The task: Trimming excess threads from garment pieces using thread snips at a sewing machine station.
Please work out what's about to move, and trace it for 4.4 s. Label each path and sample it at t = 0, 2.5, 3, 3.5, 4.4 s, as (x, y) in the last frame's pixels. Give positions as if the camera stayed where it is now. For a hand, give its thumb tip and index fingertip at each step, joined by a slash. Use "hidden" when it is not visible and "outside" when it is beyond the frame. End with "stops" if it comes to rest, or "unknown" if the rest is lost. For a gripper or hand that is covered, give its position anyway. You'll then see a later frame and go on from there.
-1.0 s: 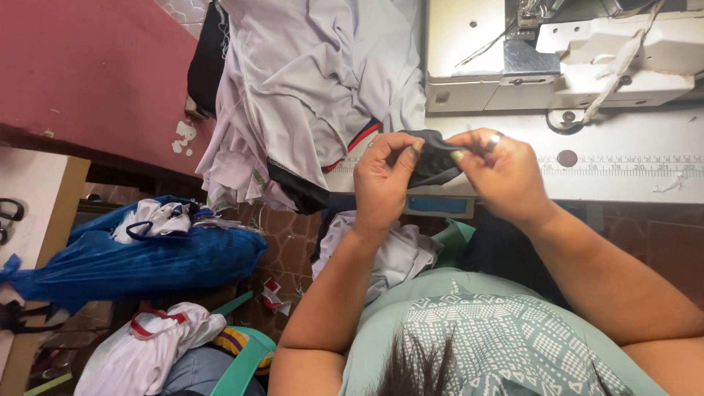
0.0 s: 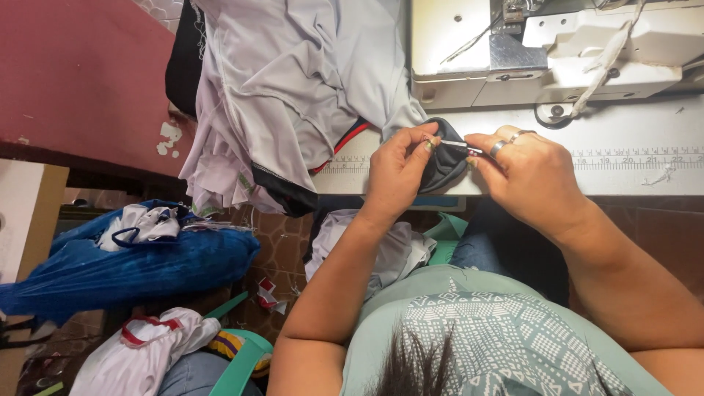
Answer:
light grey shirt with black cuffs: (308, 93) outside (387, 280) stops
light grey shirt with red collar: hidden (251, 176) (271, 45) (306, 262) (336, 196)
red thread snips: (462, 146) hidden (633, 123) (636, 129) (637, 129)
left hand: (429, 144)/(438, 141) (376, 346)/(371, 322) (272, 79)/(253, 67) (378, 256)/(379, 256) (385, 117)/(394, 113)

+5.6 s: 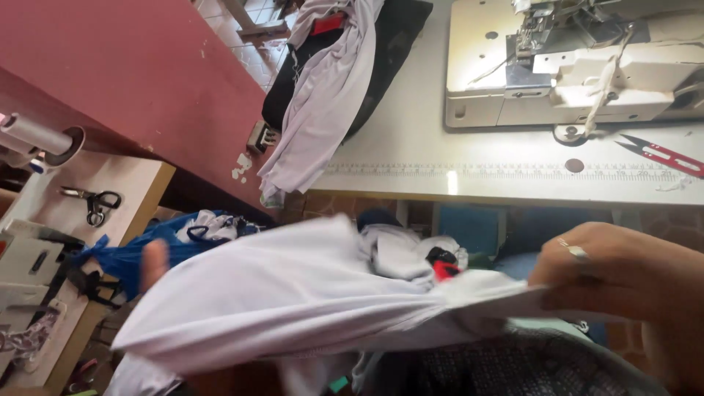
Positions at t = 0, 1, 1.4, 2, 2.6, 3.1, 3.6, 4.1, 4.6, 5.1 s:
light grey shirt with red collar: (319, 297) (392, 60) (390, 96) (377, 129) (379, 137) (375, 131) (370, 129) (357, 128) (352, 135) (371, 149)
red thread snips: (665, 156) (665, 156) (660, 153) (518, 176) (492, 179) (639, 158) (653, 159) stops
left hand: (288, 175)/(278, 153) (458, 140)/(460, 126) (479, 187)/(474, 160) (435, 172)/(439, 173) (462, 190)/(462, 191) (442, 193)/(438, 197) (439, 192)/(442, 191) (409, 179)/(395, 162) (352, 186)/(347, 180) (377, 219)/(389, 235)
right hand: (545, 295)/(549, 308) (496, 161)/(489, 161) (637, 161)/(660, 140) (524, 180)/(520, 175) (491, 182)/(488, 168) (630, 167)/(635, 134) (462, 189)/(460, 172) (442, 156)/(446, 172) (454, 167)/(445, 170) (466, 212)/(467, 220)

